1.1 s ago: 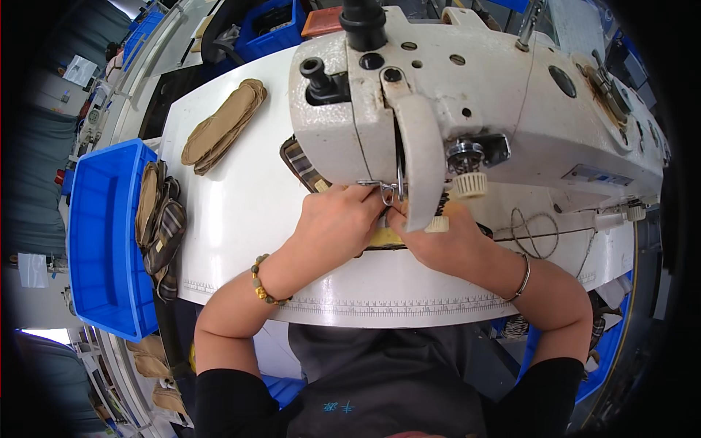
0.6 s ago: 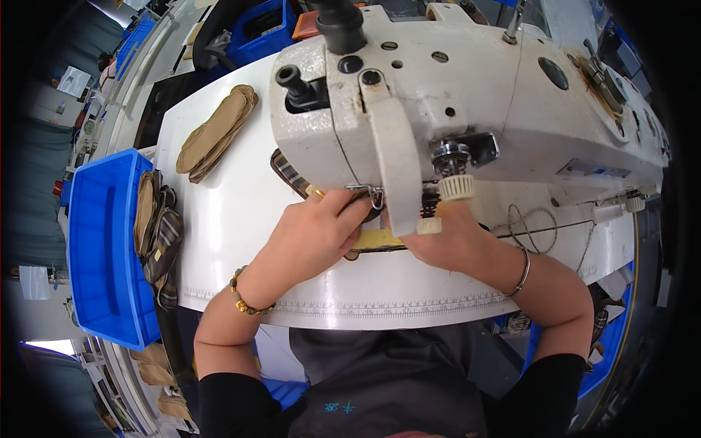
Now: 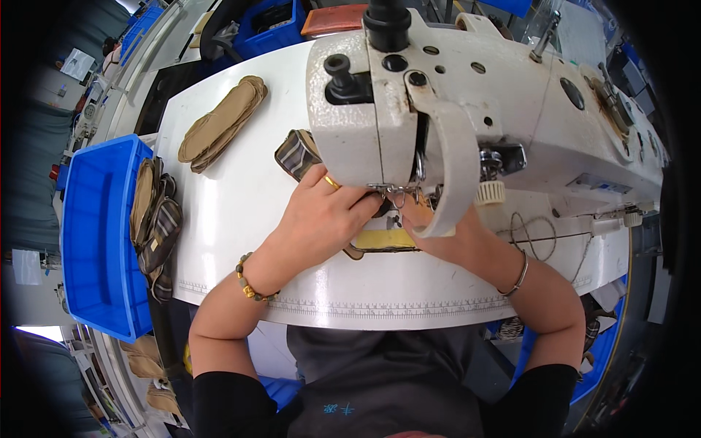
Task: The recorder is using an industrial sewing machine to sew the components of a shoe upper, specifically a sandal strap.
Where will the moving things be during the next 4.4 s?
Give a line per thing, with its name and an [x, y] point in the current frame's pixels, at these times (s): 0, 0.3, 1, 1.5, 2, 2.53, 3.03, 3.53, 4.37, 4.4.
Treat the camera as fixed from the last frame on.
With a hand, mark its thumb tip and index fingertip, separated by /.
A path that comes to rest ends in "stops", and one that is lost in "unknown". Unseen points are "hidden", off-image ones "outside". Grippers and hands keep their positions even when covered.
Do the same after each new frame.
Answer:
plaid fabric shoe upper with tan lining: [311, 164] [311, 165] [321, 157] [320, 151] [316, 168] [312, 172] [309, 177] stops
left hand: [359, 216]/[370, 203] [359, 213]/[369, 197] [362, 206]/[373, 195] [355, 199]/[369, 187] [362, 212]/[371, 200] [362, 221]/[373, 204] [364, 214]/[380, 200] [359, 219]/[377, 203] [364, 204]/[378, 189] [360, 205]/[375, 191]
right hand: [401, 215]/[406, 213] [401, 213]/[409, 209] [404, 218]/[395, 208] [407, 212]/[396, 201] [404, 214]/[399, 209] [400, 214]/[403, 212] [400, 218]/[411, 221] [400, 223]/[398, 217] [410, 221]/[402, 209] [412, 223]/[402, 210]

